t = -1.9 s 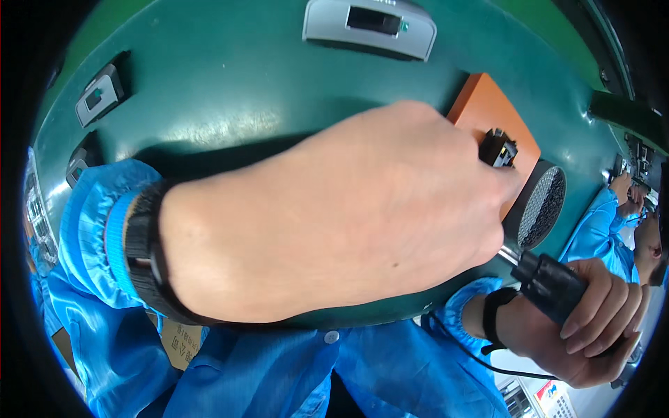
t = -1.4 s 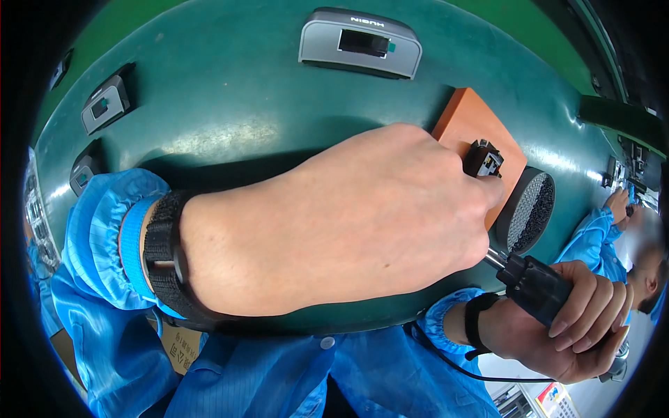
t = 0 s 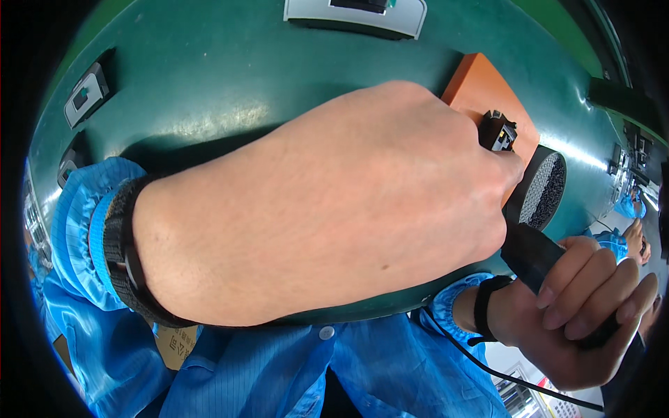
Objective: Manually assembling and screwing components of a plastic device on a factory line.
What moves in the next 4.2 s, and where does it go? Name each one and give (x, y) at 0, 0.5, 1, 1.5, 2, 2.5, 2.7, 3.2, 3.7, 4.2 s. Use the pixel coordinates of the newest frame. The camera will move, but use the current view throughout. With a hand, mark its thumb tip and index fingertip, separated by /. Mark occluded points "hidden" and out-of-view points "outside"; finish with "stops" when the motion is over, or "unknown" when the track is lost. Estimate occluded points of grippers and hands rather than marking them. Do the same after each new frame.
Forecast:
black electric screwdriver: (549, 268) (545, 259) (592, 242) (586, 234) (598, 280) (539, 263) (535, 255) (525, 259) (538, 244) (577, 292)
gray and black plastic device: (498, 134) (496, 126) (495, 166) (495, 165) (494, 173) (461, 203) (466, 213) (459, 221) (469, 199) (516, 204)
left hand: (438, 203)/(437, 189) (428, 203)/(423, 191) (373, 237)/(443, 182) (382, 241)/(444, 176) (391, 220)/(462, 186) (415, 202)/(449, 165) (436, 190)/(467, 153) (440, 186)/(460, 145) (438, 211)/(457, 178) (535, 189)/(517, 160)
right hand: (617, 338)/(617, 316) (623, 340)/(626, 295) (645, 267)/(629, 270) (643, 257)/(627, 259) unknown

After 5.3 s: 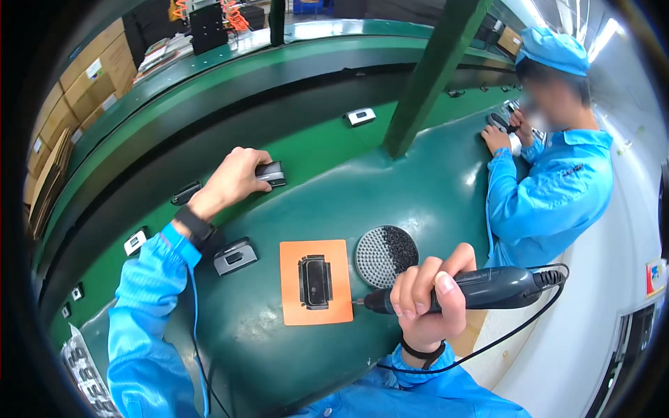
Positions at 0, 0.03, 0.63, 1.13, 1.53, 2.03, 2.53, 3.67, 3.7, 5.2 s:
black electric screwdriver: (460, 292) (460, 290) (456, 264) (405, 251) (395, 252) (411, 248) (326, 260) (404, 246) (403, 246) (403, 287)
gray and black plastic device: (269, 175) (268, 178) (319, 275) (319, 281) (321, 282) (299, 282) (276, 285) (302, 282) (304, 282) (290, 284)
left hand: (266, 186)/(263, 167) (265, 192)/(263, 172) (289, 296)/(287, 287) (294, 341)/(304, 296) (299, 338)/(308, 302) (297, 322)/(301, 311) (286, 328)/(288, 320) (294, 322)/(300, 308) (294, 323)/(302, 306) (300, 326)/(306, 307)
right hand: (446, 276)/(450, 277) (445, 276)/(448, 277) (509, 238)/(500, 244) (444, 219)/(435, 225) (434, 212)/(419, 221) (458, 214)/(432, 237) (341, 231)/(327, 247) (438, 211)/(431, 224) (438, 210)/(431, 223) (448, 255)/(430, 262)

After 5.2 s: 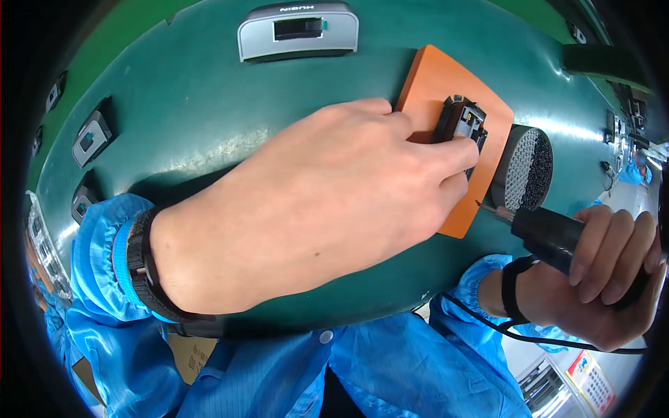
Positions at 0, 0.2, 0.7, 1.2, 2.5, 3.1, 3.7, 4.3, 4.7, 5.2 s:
black electric screwdriver: (573, 245) (547, 237) (526, 229) (533, 224) (605, 258) (551, 229) (528, 219) (587, 228) (581, 223) (580, 225)
gray and black plastic device: (460, 136) (457, 132) (454, 130) (458, 131) (475, 156) (467, 175) (467, 174) (469, 154) stops
left hand: (379, 202)/(412, 177) (382, 186)/(404, 170) (422, 198)/(437, 181) (389, 202)/(418, 176) (387, 204)/(458, 158) (399, 205)/(435, 173) (400, 210)/(448, 164) (367, 221)/(443, 170) (371, 223)/(446, 168) (377, 227)/(446, 171)

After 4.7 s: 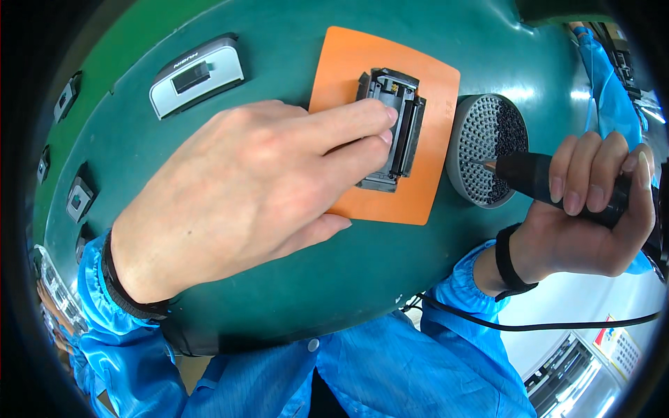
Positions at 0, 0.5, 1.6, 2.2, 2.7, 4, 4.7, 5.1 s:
black electric screwdriver: (554, 182) (554, 184) (500, 84) (443, 72) (604, 148) (601, 149) (585, 149) (579, 146)
gray and black plastic device: (392, 131) (393, 133) (392, 119) (385, 116) (395, 131) outside stops
gray and black plastic device: (66, 97) (66, 97) (66, 97) (66, 97) (66, 97) (136, 30) (139, 149) (148, 167)
left hand: (305, 225)/(365, 154) (314, 228)/(367, 157) (328, 194)/(337, 174) (321, 199)/(333, 178) (330, 173)/(342, 142) (138, 44)/(137, 28) (158, 159)/(146, 104) (154, 193)/(140, 173)
right hand: (645, 179)/(626, 177) (638, 182)/(620, 194) unknown

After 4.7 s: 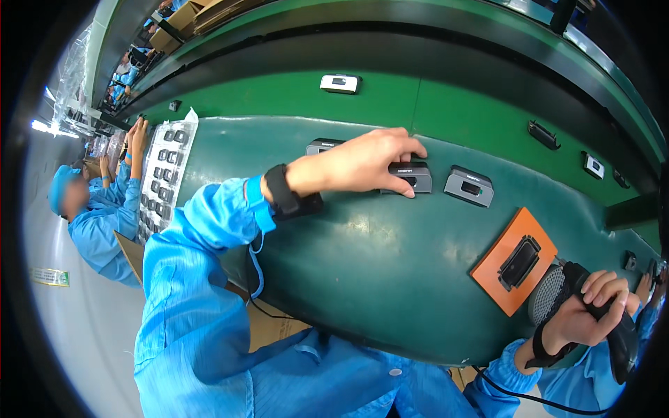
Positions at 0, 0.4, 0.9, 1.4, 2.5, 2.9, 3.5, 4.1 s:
black electric screwdriver: (596, 297) (594, 296) (599, 318) (595, 329) (572, 287) (588, 281) (568, 262) (561, 256)
gray and black plastic device: (408, 178) (411, 192) (543, 263) (536, 263) (516, 264) stops
left hand: (409, 192)/(421, 156) (400, 207)/(399, 190) (488, 264)/(497, 259) (481, 254)/(484, 249) (460, 292)/(489, 274) (472, 279)/(478, 275) (479, 286)/(482, 281) (480, 285)/(485, 279)
right hand: (621, 298)/(610, 304) (621, 307)/(613, 308) (625, 343)/(615, 344) (605, 376)/(600, 372) (617, 286)/(599, 284) (639, 290)/(616, 291) (612, 265)/(590, 265) (608, 255)/(587, 252)

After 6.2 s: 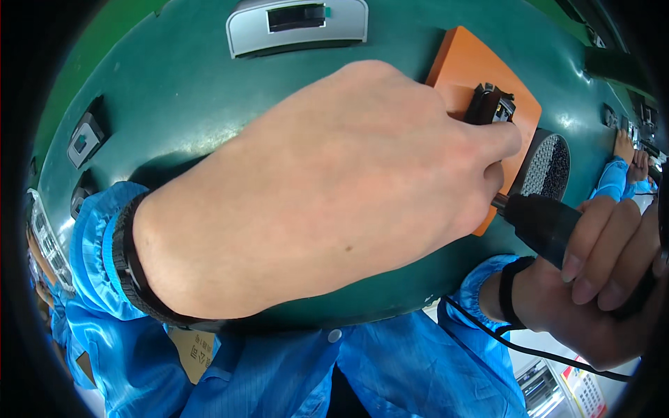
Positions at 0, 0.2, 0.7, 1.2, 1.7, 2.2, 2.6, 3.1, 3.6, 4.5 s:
black electric screwdriver: (565, 236) (556, 229) (596, 245) (586, 229) (587, 223) (618, 172) (586, 125) (571, 134) (593, 144) (598, 232)
gray and black plastic device: (491, 111) (497, 112) (483, 123) (470, 140) (474, 138) (473, 129) (480, 127) (476, 131) (469, 125) (485, 28)
left hand: (443, 189)/(461, 168) (460, 187)/(468, 175) (395, 190)/(460, 152) (377, 214)/(443, 147) (365, 207)/(436, 150) (406, 188)/(432, 164) (411, 192)/(440, 166) (404, 190)/(433, 168) (395, 173)/(428, 148) (467, 26)/(495, 8)
right hand: (635, 313)/(635, 285) (636, 293)/(639, 261) unknown

